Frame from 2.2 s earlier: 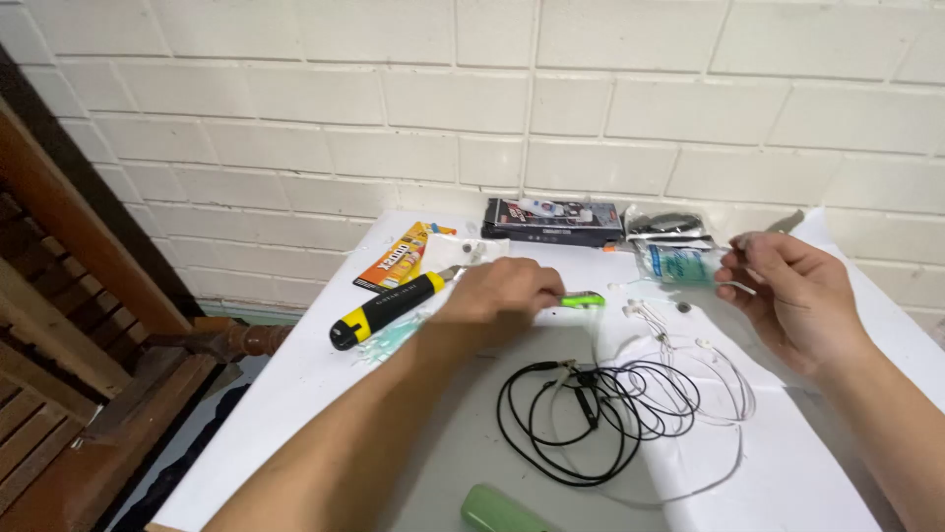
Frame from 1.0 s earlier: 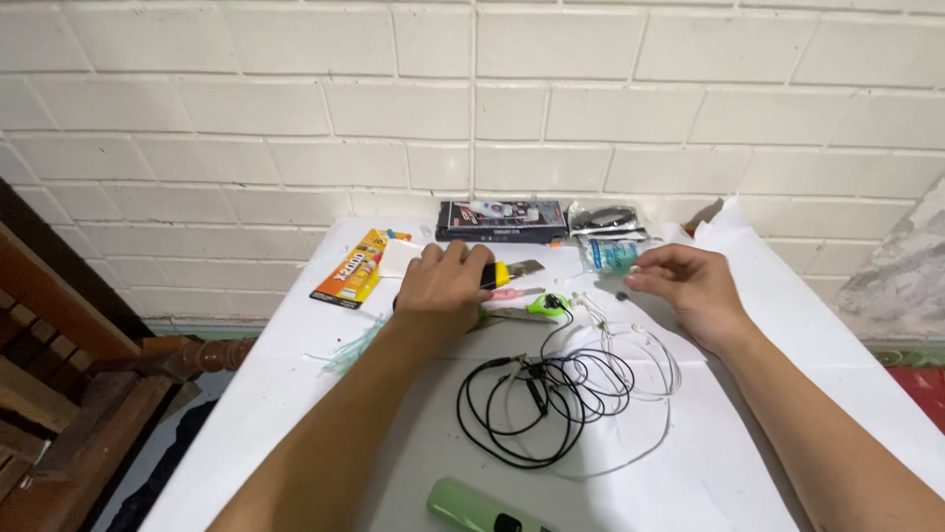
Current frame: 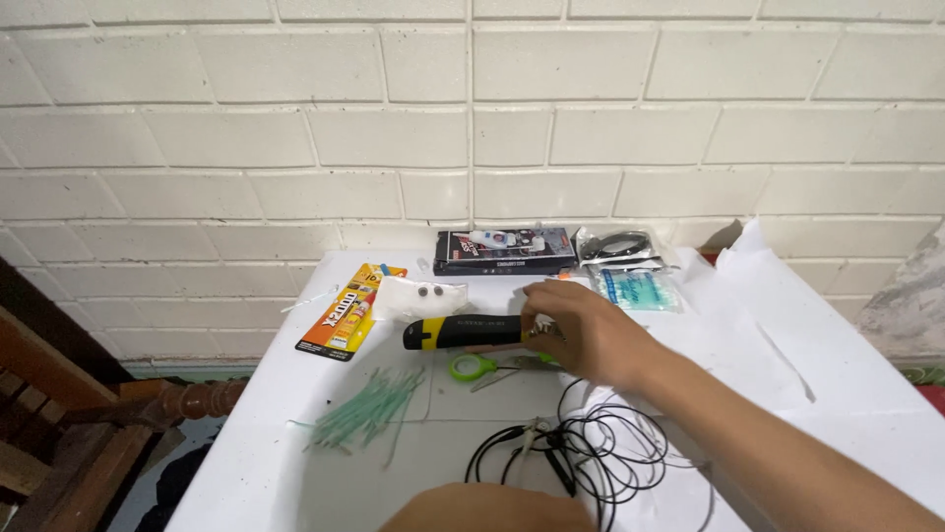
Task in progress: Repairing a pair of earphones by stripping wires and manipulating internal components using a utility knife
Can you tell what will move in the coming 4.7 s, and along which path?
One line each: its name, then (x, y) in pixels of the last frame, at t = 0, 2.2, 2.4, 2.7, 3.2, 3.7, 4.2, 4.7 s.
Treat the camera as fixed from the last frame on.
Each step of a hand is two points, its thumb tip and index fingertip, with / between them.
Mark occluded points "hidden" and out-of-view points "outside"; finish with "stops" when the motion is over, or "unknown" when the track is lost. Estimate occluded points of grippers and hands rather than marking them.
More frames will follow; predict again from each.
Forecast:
black and yellow utility knife: (480, 330) (572, 319) (567, 329) (574, 363) (570, 368) (565, 374) (570, 400) (560, 406)
small white earbud piece: hidden hidden hidden hidden (647, 276) (652, 295) (634, 354) (618, 379)
right hand: (532, 342)/(532, 328) (637, 334)/(641, 328) (629, 345)/(634, 328) (609, 376)/(599, 360) (655, 295)/(648, 262) (666, 310)/(650, 283) (646, 359)/(627, 352) (632, 385)/(611, 367)

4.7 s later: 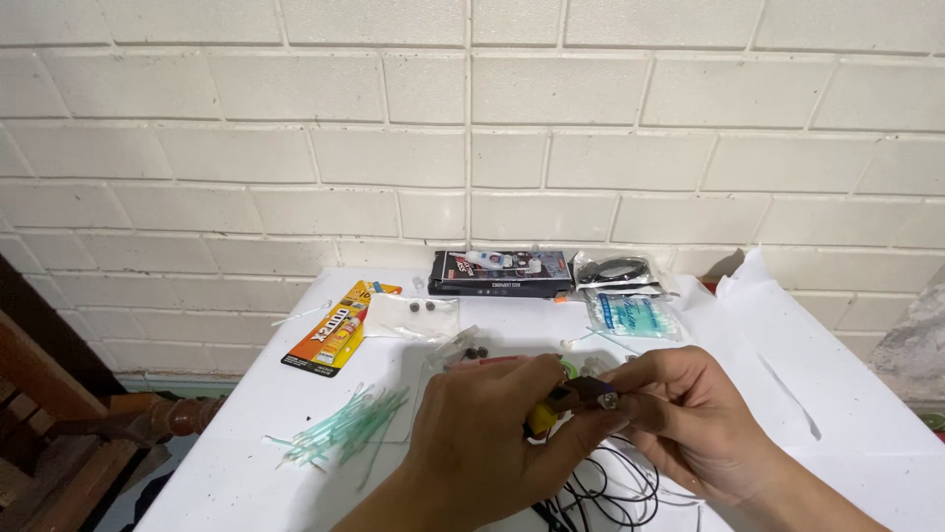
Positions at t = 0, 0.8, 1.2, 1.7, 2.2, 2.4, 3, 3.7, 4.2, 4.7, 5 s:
black and yellow utility knife: (540, 418) (544, 433) (536, 426) (537, 425) (540, 437) (543, 439) (542, 445) (399, 351) (421, 357) (642, 308) (599, 326)
small white earbud piece: (608, 399) (612, 422) (612, 401) (605, 419) (608, 433) (608, 435) (616, 438) (714, 295) (687, 309) (679, 315) (675, 332)
left hand: (614, 410)/(556, 409) (620, 428)/(541, 431) (615, 425)/(550, 414) (614, 432)/(538, 419) (617, 443)/(558, 421) (615, 445)/(545, 429) (614, 450)/(541, 447) (421, 275)/(419, 295) (452, 292)/(448, 287) (700, 314)/(655, 311) (683, 349)/(649, 320)
right hand: (622, 406)/(601, 386) (633, 409)/(609, 403) (629, 409)/(609, 370) (616, 429)/(594, 347) (612, 440)/(592, 366) (615, 437)/(590, 368) (615, 438)/(597, 394) (726, 295)/(731, 271) (692, 319)/(692, 300) (689, 320)/(682, 306) (683, 333)/(684, 298)

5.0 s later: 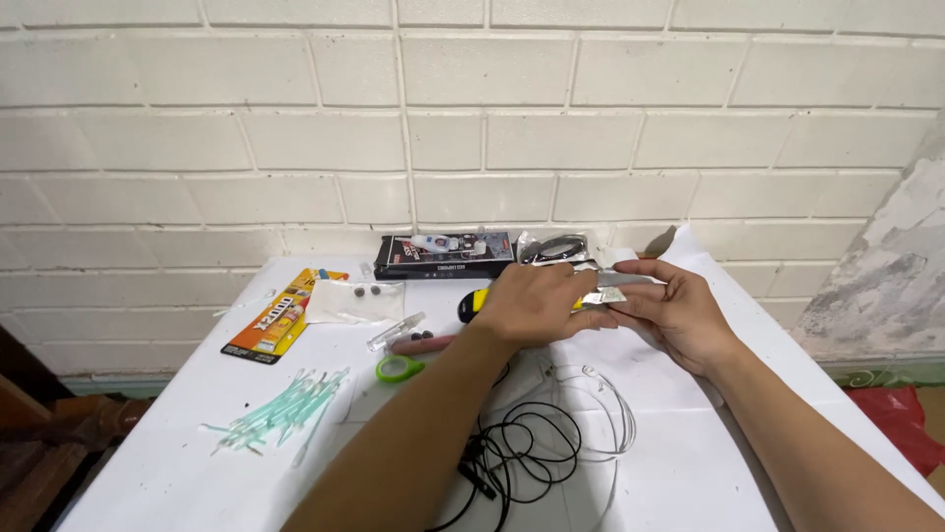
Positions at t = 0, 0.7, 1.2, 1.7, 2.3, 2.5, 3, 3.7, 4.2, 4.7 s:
right hand: (614, 304)/(617, 271) (626, 316)/(621, 296) (628, 300)/(615, 279) (624, 305)/(612, 285) (625, 305)/(613, 289) (626, 304)/(613, 292) stops

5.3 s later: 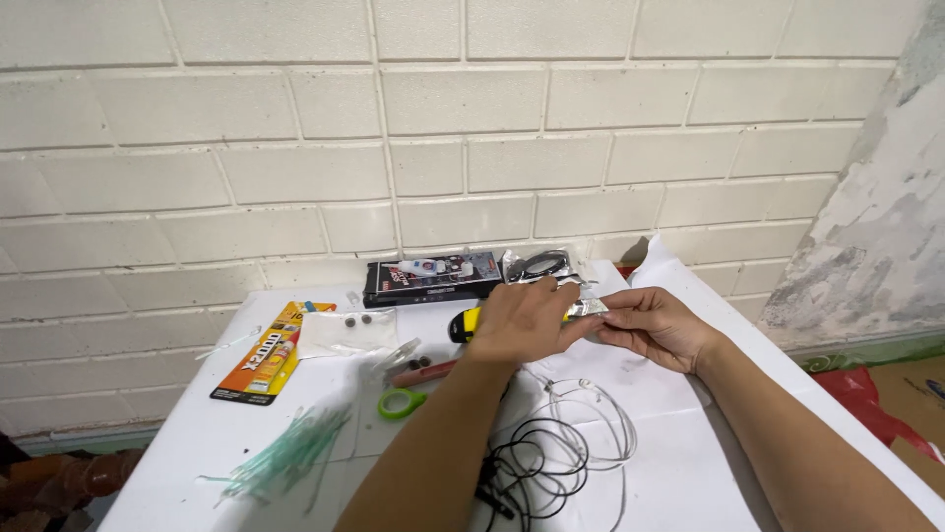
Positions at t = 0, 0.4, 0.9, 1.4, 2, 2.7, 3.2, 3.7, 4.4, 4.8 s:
black and yellow utility knife: (526, 318) (506, 314) (451, 294) (450, 304) (455, 306) (454, 304) (454, 303) (453, 298) stops
small white earbud piece: (602, 316) (596, 294) (538, 286) (531, 295) (531, 301) stops
left hand: (591, 320)/(562, 305) (562, 309)/(543, 301) (509, 273)/(496, 267) (519, 303)/(498, 290) (526, 309)/(499, 298) (525, 307)/(496, 298) (523, 309)/(498, 297) (528, 307)/(502, 291) (525, 307)/(496, 294) (521, 305)/(495, 291)
right hand: (604, 317)/(591, 305) (605, 299)/(600, 293) (540, 292)/(541, 282) (537, 295)/(534, 288) (533, 307)/(530, 288) (534, 305)/(527, 283) (529, 306)/(522, 292) stops

